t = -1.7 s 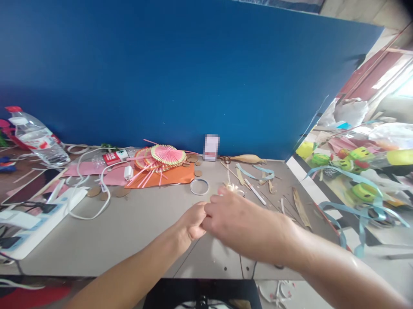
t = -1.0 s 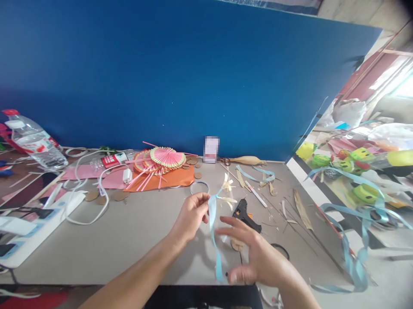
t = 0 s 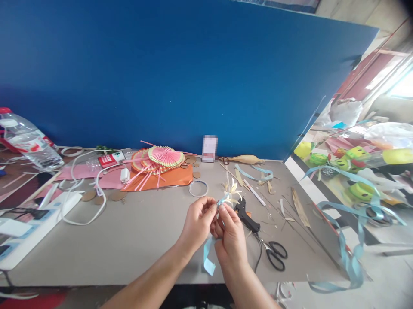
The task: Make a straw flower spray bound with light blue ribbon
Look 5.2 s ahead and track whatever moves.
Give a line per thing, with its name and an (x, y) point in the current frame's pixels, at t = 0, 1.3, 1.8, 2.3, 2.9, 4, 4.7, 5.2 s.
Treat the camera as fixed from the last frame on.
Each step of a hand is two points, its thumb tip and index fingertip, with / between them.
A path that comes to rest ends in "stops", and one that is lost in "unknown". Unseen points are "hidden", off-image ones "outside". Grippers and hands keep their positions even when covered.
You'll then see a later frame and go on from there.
straw flower spray with light blue ribbon: (223, 202) (226, 202) (222, 201) (221, 203) (221, 204) (214, 204) stops
left hand: (219, 205)/(218, 210) (222, 210)/(223, 211) (222, 208)/(220, 211) (221, 210)/(220, 210) (220, 211)/(221, 214) (215, 204)/(212, 205) (211, 203)/(209, 203) (215, 204)/(212, 206)

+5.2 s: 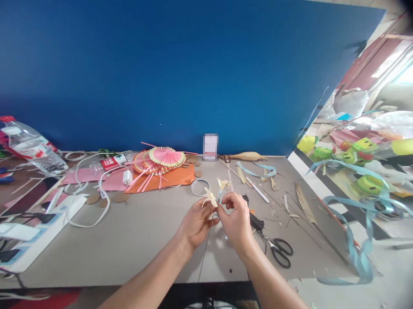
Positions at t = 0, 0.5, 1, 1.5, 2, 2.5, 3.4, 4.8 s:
straw flower spray with light blue ribbon: (216, 202) (216, 203) (219, 203) (219, 201) (218, 204) (220, 201) (226, 211) (223, 211)
left hand: (217, 203)/(214, 205) (217, 203)/(214, 204) (219, 206)/(220, 201) (217, 199)/(225, 202) (221, 206)/(220, 203) (216, 202)/(217, 204) (223, 213)/(225, 216) (220, 212)/(220, 215)
right hand: (221, 206)/(222, 207) (217, 205)/(214, 209) (219, 209)/(219, 213) (220, 204)/(221, 209) (219, 207)/(219, 209) (226, 208)/(229, 199) (231, 210)/(226, 214) (233, 207)/(235, 217)

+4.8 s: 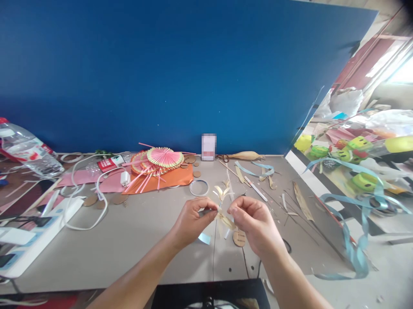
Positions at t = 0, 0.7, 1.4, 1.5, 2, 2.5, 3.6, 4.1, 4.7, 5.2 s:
straw flower spray with light blue ribbon: (221, 210) (220, 208) (217, 204) (215, 200) (209, 194) (207, 192) (206, 185) (205, 187) (207, 188) (207, 190)
left hand: (218, 212)/(219, 215) (216, 212)/(217, 214) (216, 208)/(214, 210) (215, 203)/(214, 205) (214, 194)/(211, 199) (209, 192)/(209, 196) (208, 186)/(206, 185) (206, 187)/(203, 193) (207, 189)/(205, 192) (207, 192)/(206, 191)
right hand: (231, 206)/(233, 216) (229, 217)/(229, 220) (237, 195)/(239, 200) (240, 191)/(238, 197) (214, 197)/(211, 204) (209, 196)/(210, 201) (210, 187)/(209, 192) (207, 188)/(207, 194) stops

